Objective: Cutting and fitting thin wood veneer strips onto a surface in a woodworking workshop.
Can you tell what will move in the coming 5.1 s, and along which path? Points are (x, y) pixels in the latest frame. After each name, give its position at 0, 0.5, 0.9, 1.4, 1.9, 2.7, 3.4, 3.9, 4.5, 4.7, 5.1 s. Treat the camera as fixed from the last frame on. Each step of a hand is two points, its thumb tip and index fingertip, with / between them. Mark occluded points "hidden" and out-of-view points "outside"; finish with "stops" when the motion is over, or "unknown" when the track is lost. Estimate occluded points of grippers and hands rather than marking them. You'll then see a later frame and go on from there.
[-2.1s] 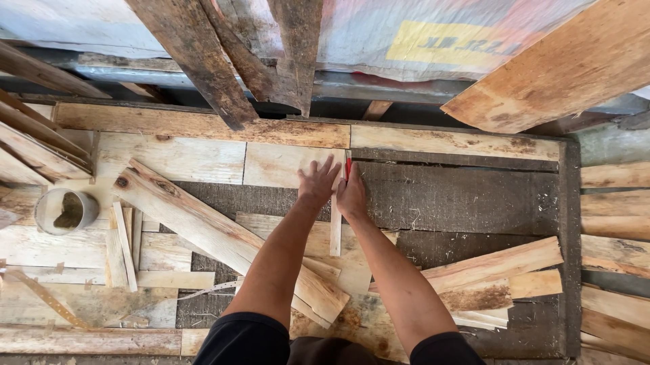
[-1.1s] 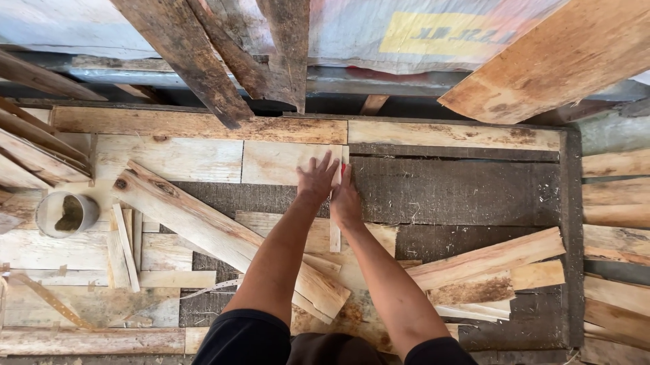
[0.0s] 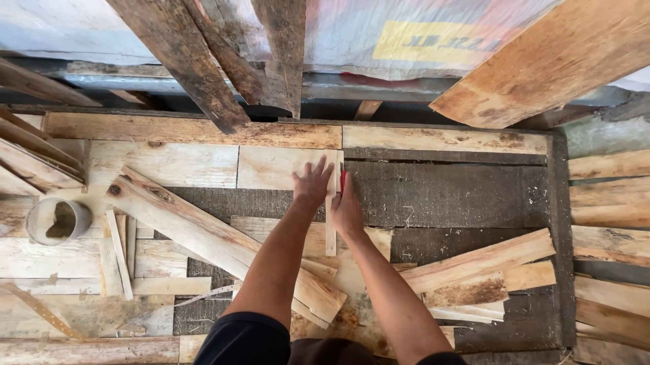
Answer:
red utility knife: (343, 179) (341, 167) (340, 165) (338, 169) (340, 212) (340, 164) (337, 173) (339, 213) (340, 167) (338, 167) (338, 178)
right hand: (338, 196)/(353, 172) (335, 181)/(351, 158) (335, 179)/(350, 156) (328, 186)/(346, 161) (339, 227)/(348, 201) (334, 183)/(348, 158) (325, 186)/(342, 161) (335, 227)/(347, 204) (335, 183)/(349, 158) (333, 182)/(348, 159) (330, 190)/(345, 167)

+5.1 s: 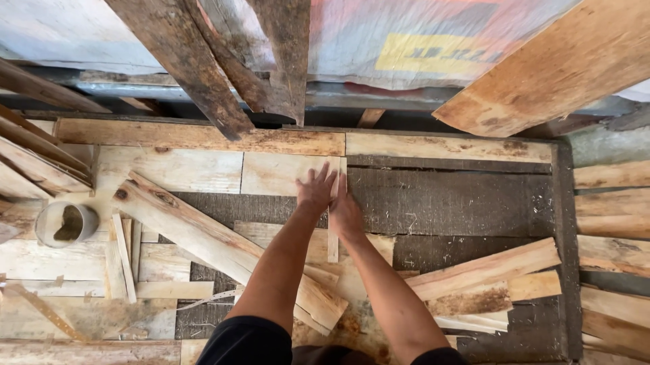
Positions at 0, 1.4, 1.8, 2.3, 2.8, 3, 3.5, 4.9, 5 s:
red utility knife: (340, 184) (340, 174) (341, 216) (343, 174) (340, 172) (341, 169) (342, 220) (346, 213) (360, 206)
left hand: (332, 203)/(336, 170) (328, 194)/(335, 167) (328, 198)/(333, 167) (329, 195)/(334, 168) (328, 193)/(334, 168) (328, 193)/(334, 167) (322, 193)/(334, 167) (332, 200)/(333, 166) (331, 199)/(334, 166)
right hand: (332, 196)/(347, 173) (331, 193)/(347, 164) (336, 230)/(347, 208) (335, 190)/(351, 166) (335, 187)/(349, 162) (332, 185)/(347, 159) (340, 233)/(350, 210) (343, 229)/(353, 203) (354, 216)/(369, 194)

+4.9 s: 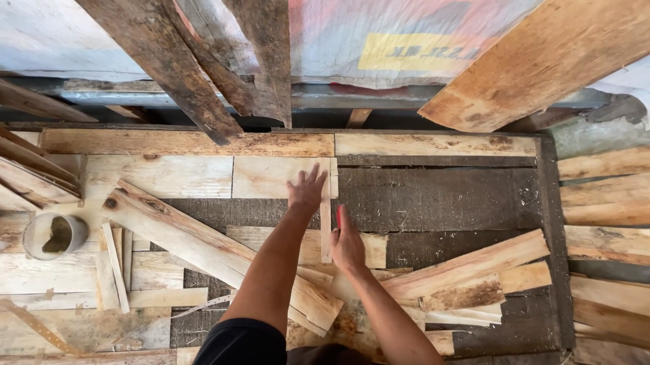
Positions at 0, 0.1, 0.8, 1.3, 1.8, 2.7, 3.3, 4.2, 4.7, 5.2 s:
red utility knife: (339, 215) (353, 208) (380, 207) stops
left hand: (325, 203)/(325, 169) (324, 202)/(326, 170) (325, 194)/(316, 165) (324, 194)/(316, 165) (325, 194)/(318, 165) (326, 213)/(311, 189) (325, 203)/(312, 192) (324, 205)/(304, 186) (323, 211)/(303, 188) (329, 225)/(304, 189)
right hand: (336, 231)/(346, 205) (347, 218)/(361, 196) (340, 173)/(336, 156) (344, 176)/(333, 158) (338, 196)/(333, 176) (334, 208)/(336, 194) (330, 212)/(334, 203) (324, 199)/(332, 183) (325, 192)/(333, 173) (335, 216)/(333, 208)

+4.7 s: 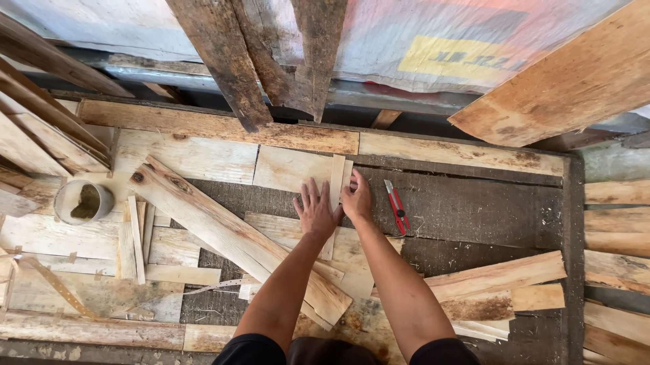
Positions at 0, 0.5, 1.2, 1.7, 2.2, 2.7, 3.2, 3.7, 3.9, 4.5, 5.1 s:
small veneer offcuts: hidden hidden hidden (349, 204) (349, 204) (349, 204) (349, 204) (346, 199) (349, 203) (355, 214) (362, 225)
left hand: (341, 206)/(324, 181) (346, 220)/(324, 182) (321, 202)/(311, 180) (325, 202)/(312, 175) (326, 198)/(310, 175) (327, 196)/(310, 173) (326, 196)/(310, 173) (327, 197)/(312, 173) (326, 198)/(312, 174) (339, 221)/(325, 207) (339, 220)/(328, 194)
right hand: (344, 186)/(354, 169) (353, 212)/(351, 204) (344, 180)/(348, 176) (352, 173)/(359, 168) (346, 171)/(353, 169) (349, 173)/(352, 167) (352, 177)/(352, 166) (344, 201)/(343, 189) (350, 217)/(349, 207) (356, 218)/(354, 211) (358, 229)/(361, 217)

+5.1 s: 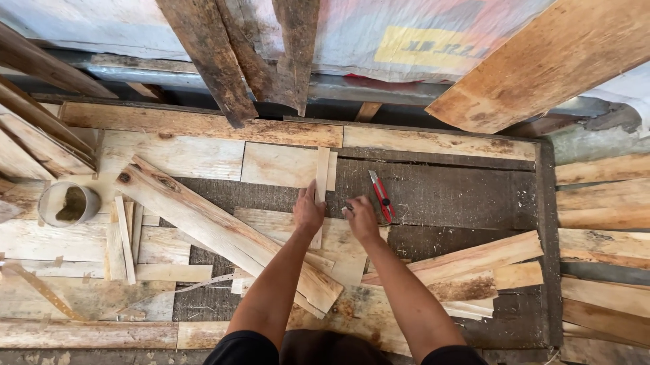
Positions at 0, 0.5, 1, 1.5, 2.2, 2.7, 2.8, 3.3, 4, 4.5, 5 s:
narrow wooden guide strip: (320, 197) (321, 195) (322, 195) (324, 196) (336, 247) (313, 335) (302, 353) outside outside stops
long veneer plank with dark knot: (227, 230) (227, 230) (227, 230) (227, 230) (227, 230) (227, 230) (227, 230) (227, 230) (227, 230) (230, 234) (233, 257)
long pale veneer plank: hidden hidden hidden hidden hidden hidden hidden (221, 274) (221, 274) (221, 274) (234, 279)
left hand: (324, 204)/(312, 179) (324, 203)/(314, 180) (325, 204)/(315, 180) (326, 200)/(317, 182) (321, 250)/(326, 239) (297, 306)/(298, 309) (289, 318)/(289, 319) (221, 329)/(221, 324) (202, 324)/(197, 309) (229, 301)/(226, 291) (232, 296)/(227, 286)
right hand: (344, 212)/(346, 201) (344, 212)/(342, 205) (350, 203)/(348, 197) (373, 198)/(367, 202) (368, 224)/(367, 224) (332, 302)/(327, 302) (320, 324)/(317, 324) outside (268, 320)/(274, 306) (260, 286)/(271, 244) (288, 310)/(290, 261)

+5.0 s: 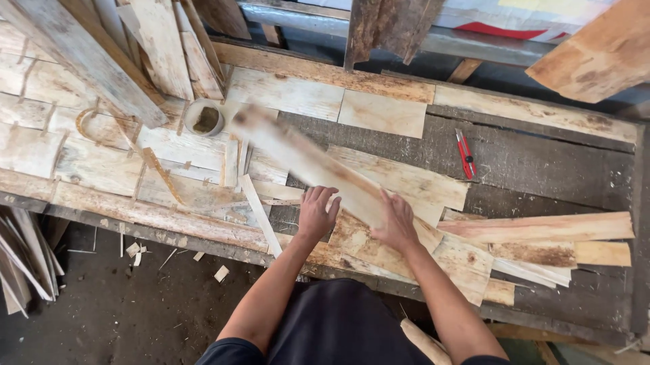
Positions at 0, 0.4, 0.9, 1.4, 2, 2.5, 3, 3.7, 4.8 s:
long veneer plank with dark knot: (333, 177) (305, 221) (309, 224) (245, 205) stops
long pale veneer plank: (340, 188) (347, 182) (347, 177) (338, 219) (342, 227) (338, 240) (338, 244) (337, 246) (332, 249)
wide brown-stained veneer sheet: (437, 260) (437, 260) (437, 260) (437, 260) (437, 260) (437, 260) (418, 258) (411, 229) (392, 240)
left hand: (338, 199)/(335, 191) (330, 201)/(327, 195) (323, 200)/(322, 193) (316, 192)/(316, 191) (311, 208)/(303, 211) (327, 233)/(321, 212) (327, 243)/(325, 218) (327, 246)/(326, 219) (329, 195)/(330, 200)
right hand: (373, 234)/(383, 189) (356, 242)/(369, 205) (367, 201)/(367, 190) (362, 223)/(365, 227) (367, 223)/(374, 232) (376, 228)/(385, 215) (368, 236)/(380, 221) (387, 190)/(388, 185) (367, 183)/(379, 158)

